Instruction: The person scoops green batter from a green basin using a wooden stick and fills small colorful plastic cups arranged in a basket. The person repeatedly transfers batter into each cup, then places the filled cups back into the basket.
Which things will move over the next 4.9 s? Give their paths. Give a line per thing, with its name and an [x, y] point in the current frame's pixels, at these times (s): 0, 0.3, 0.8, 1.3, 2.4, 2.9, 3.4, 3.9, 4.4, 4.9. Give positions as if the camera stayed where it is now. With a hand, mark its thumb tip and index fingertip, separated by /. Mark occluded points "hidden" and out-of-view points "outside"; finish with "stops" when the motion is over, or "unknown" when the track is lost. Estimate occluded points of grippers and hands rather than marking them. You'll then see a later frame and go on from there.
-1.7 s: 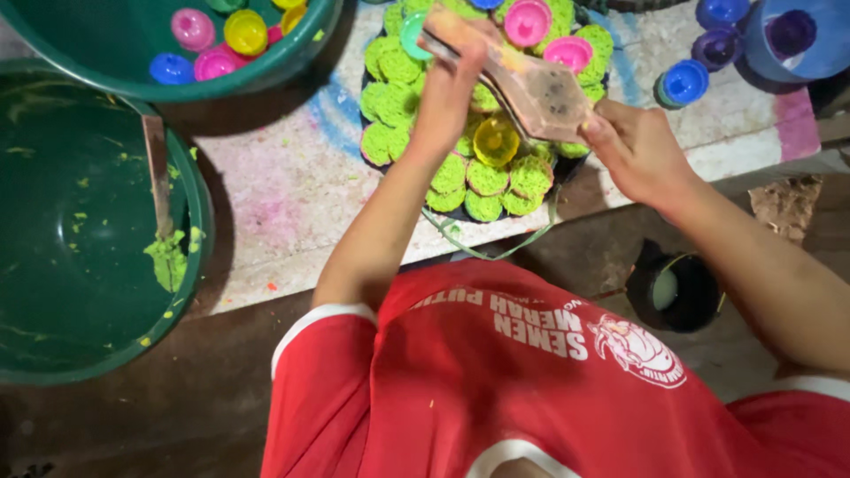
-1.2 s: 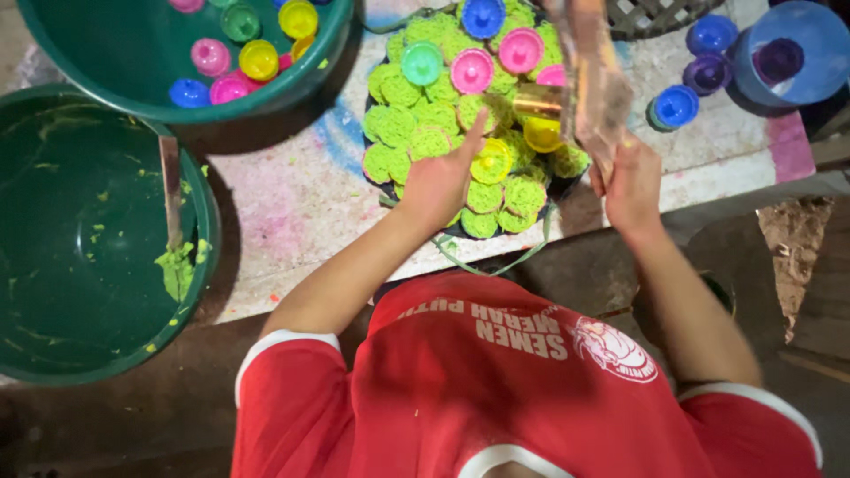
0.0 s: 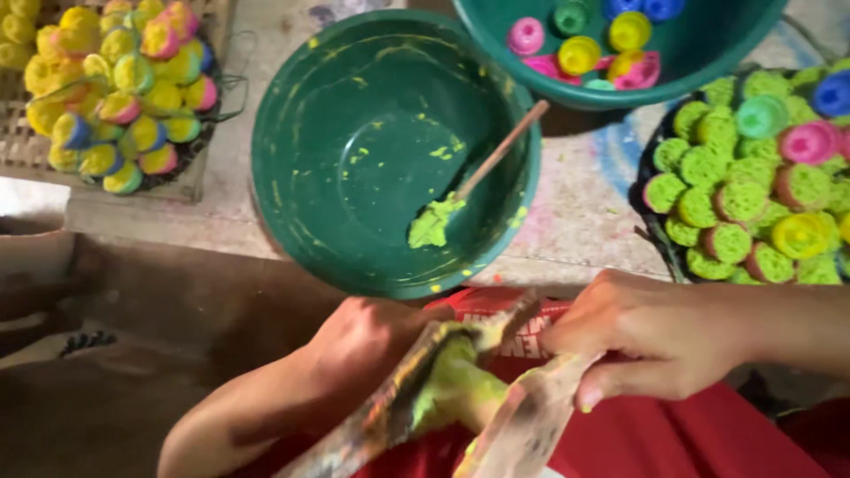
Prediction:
wooden press plunger with white piston: [525, 418] [483, 263] [296, 60] [460, 100] [383, 97] [347, 83] [301, 61] [278, 19] [266, 9] [285, 10]
wooden press base with brass barrel: [425, 385] [279, 268] [282, 162] [416, 175] [345, 170] [325, 164] [287, 149] [283, 121] [287, 97] [268, 131]
wooden batter stick: [489, 162] [489, 162] [481, 171] [536, 158] [502, 183] [510, 168] [513, 156] [449, 183] [452, 167] [453, 182]
left hand: [422, 358]/[445, 335] [272, 307]/[340, 267] [328, 155]/[287, 105] [414, 180]/[398, 110] [379, 178]/[359, 124] [357, 166]/[317, 102] [332, 131]/[289, 77] [317, 122]/[285, 80] [304, 100]/[282, 65] [329, 157]/[318, 129]
right hand: [590, 407]/[599, 374] [549, 202]/[546, 189] [480, 186]/[449, 164] [520, 176]/[503, 165] [475, 195]/[449, 168] [477, 188]/[460, 170] [462, 170]/[437, 147] [435, 182]/[418, 146] [434, 174]/[417, 147] [448, 194]/[431, 173]

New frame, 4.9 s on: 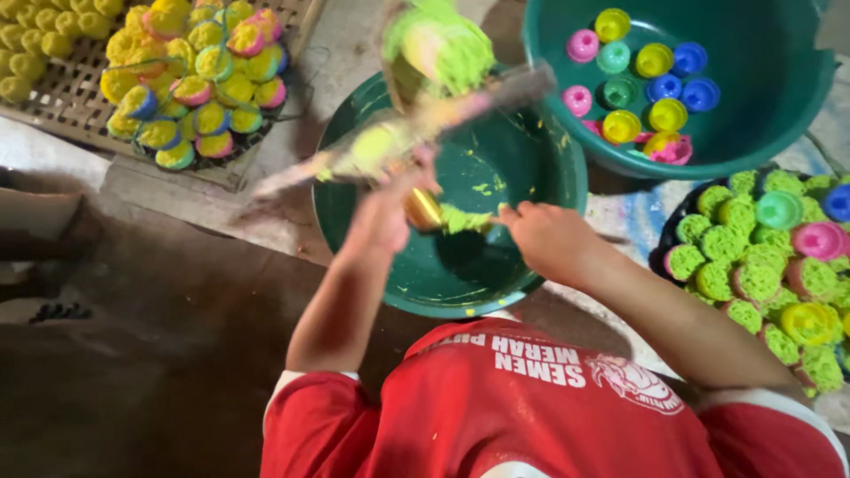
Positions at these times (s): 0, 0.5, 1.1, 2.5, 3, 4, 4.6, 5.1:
wooden press plunger with white piston: [428, 46] [745, 257] [785, 237] [475, 158] [568, 177] outside outside outside
wooden press base with brass barrel: [379, 146] [590, 280] [647, 281] [443, 242] [497, 245] [824, 347] outside [848, 313]
wooden batter stick: [518, 223] [474, 194] stops
left hand: [428, 180]/[422, 153] [598, 334]/[619, 313] [675, 326]/[699, 292] [478, 259]/[476, 239] [529, 274]/[532, 257] [843, 404]/[831, 356] outside [843, 171]/outside
right hand: [524, 234]/[508, 212] outside outside [613, 193]/[601, 196] [668, 206]/[614, 166] outside outside outside

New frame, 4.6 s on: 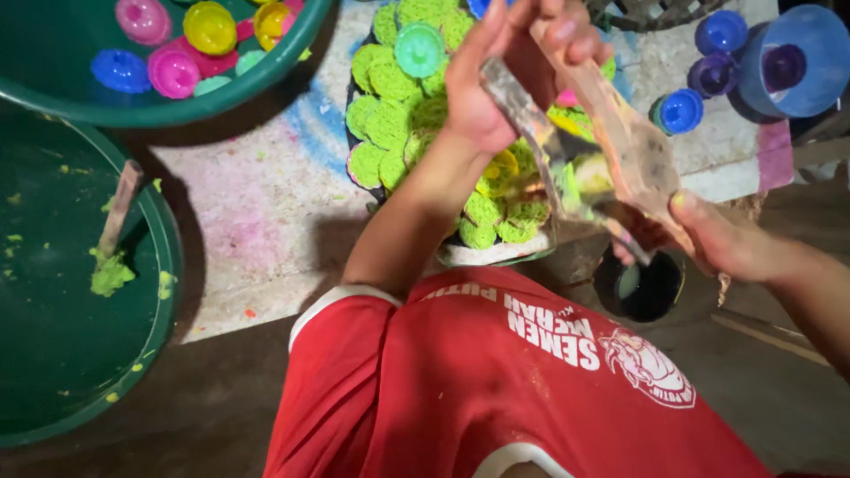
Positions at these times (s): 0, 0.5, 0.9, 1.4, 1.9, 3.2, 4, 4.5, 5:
wooden press plunger with white piston: [637, 159] [567, 155] [584, 147] [588, 119] [667, 88] [763, 45] [593, 69] [593, 63] [586, 52]
wooden press base with brass barrel: [568, 186] [515, 161] [532, 159] [530, 135] [604, 93] [683, 70] [568, 97] [566, 91] [565, 81]
left hand: [485, 17]/[547, 20] [432, 7]/[477, 40] outside/[489, 28] outside [458, 164]/[488, 113] [557, 87]/[557, 61] outside outside outside
right hand: [672, 197]/[608, 222] [603, 202]/[587, 231] [615, 187]/[595, 225] [628, 172]/[599, 196] [674, 147]/[619, 170] [814, 91]/[701, 120] [641, 91]/[637, 139] [637, 83]/[637, 131] [638, 76]/[640, 124]

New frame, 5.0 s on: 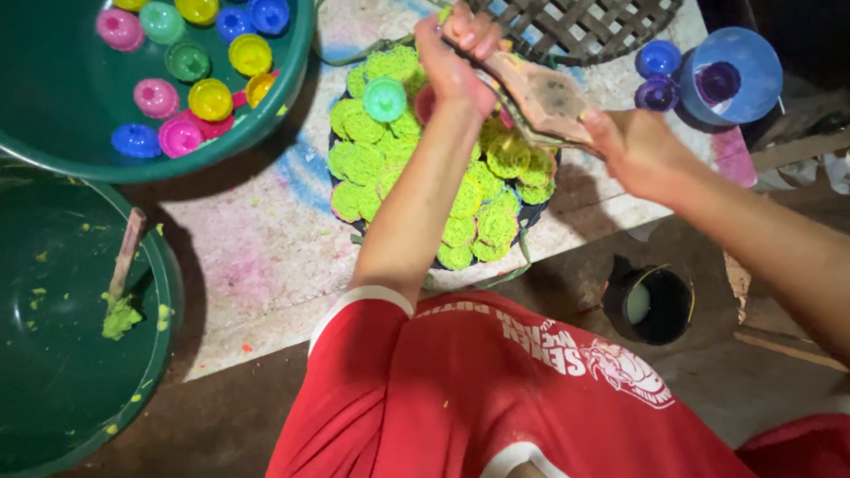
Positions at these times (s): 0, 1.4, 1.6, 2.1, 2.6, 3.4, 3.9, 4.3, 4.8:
wooden press plunger with white piston: [545, 97] [387, 305] outside outside outside [19, 369] outside outside outside
wooden press base with brass barrel: [529, 123] [376, 309] [343, 424] outside outside [22, 471] outside outside outside
wooden batter stick: [125, 263] [125, 263] [125, 263] [125, 263] [226, 282] [166, 387] [76, 403] [63, 405] [107, 365]
left hand: [440, 14]/[460, 38] [364, 245]/[378, 197] [308, 383]/[333, 345] outside [38, 470]/outside [62, 440]/outside outside outside outside
right hand: [594, 116]/[606, 157] [463, 342]/[484, 251] outside/[343, 411] outside/[263, 455] [219, 311]/[155, 293] [120, 455]/[40, 455] [117, 420]/outside [87, 430]/outside [100, 396]/[46, 385]

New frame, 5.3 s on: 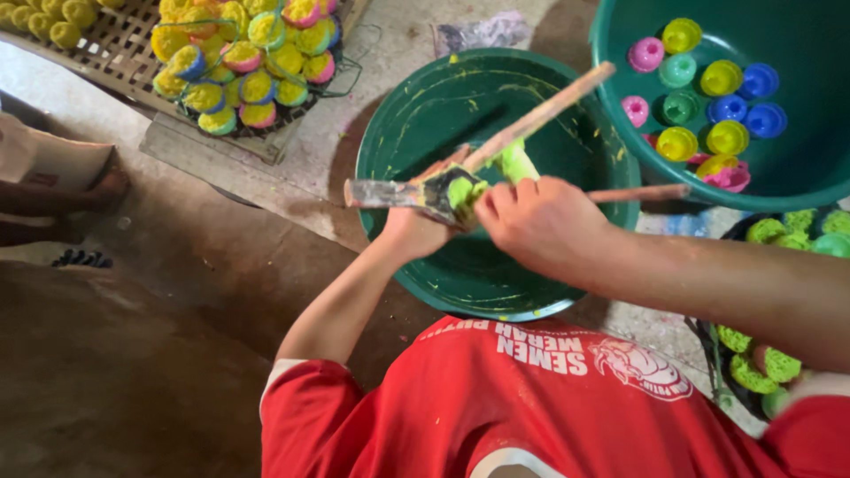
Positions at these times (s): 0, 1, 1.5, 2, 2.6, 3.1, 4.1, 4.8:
wooden press plunger with white piston: [505, 143] [425, 53] [419, 51] [454, 59] outside outside outside outside
wooden press base with brass barrel: [449, 195] [406, 143] [423, 139] [399, 146] [699, 337] outside outside outside
wooden batter stick: [578, 198] [497, 191] [497, 188] [524, 234] [505, 164] stops
left hand: [478, 207]/[471, 148] [435, 145]/[406, 95] [437, 149]/[425, 106] [446, 184]/[448, 153] [716, 377]/[721, 343] outside outside outside
right hand: [515, 216]/[512, 202] [505, 204]/[491, 165] [502, 201]/[493, 168] [525, 230]/[516, 192] outside outside outside outside

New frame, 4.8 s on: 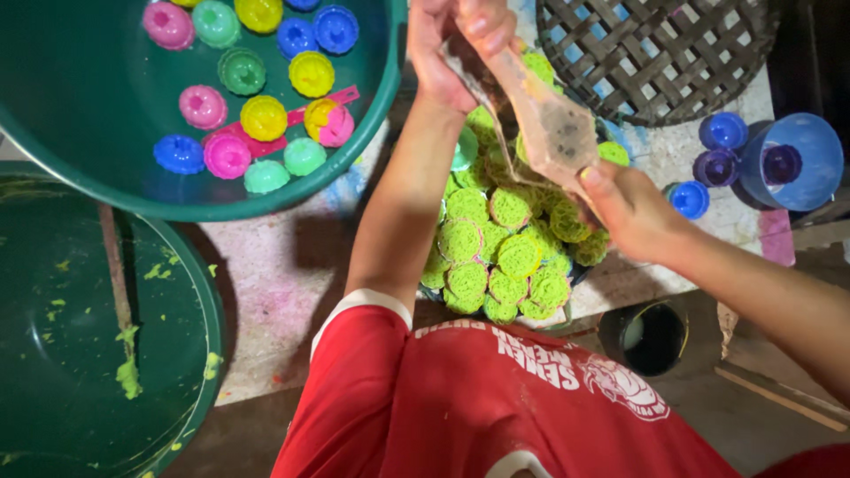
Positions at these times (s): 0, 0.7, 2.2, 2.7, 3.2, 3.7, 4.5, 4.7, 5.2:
wooden press plunger with white piston: [555, 130] [593, 103] [583, 88] [585, 82] [584, 76] [623, 77] [657, 68] [479, 351] outside
wooden press base with brass barrel: [518, 149] [554, 132] [557, 114] [558, 106] [559, 98] [595, 102] [596, 85] [425, 324] outside
left hand: outside/[471, 23] outside outside outside outside [549, 7]/[557, 28] [531, 156]/[553, 83] [457, 314]/[480, 267] outside
right hand: [593, 171]/[574, 194] [628, 149]/[607, 171] [629, 112]/[617, 142] [631, 107]/[624, 134] [637, 99]/[629, 129] [675, 106]/[656, 155] [674, 157]/[653, 169] [552, 391]/[575, 310] outside

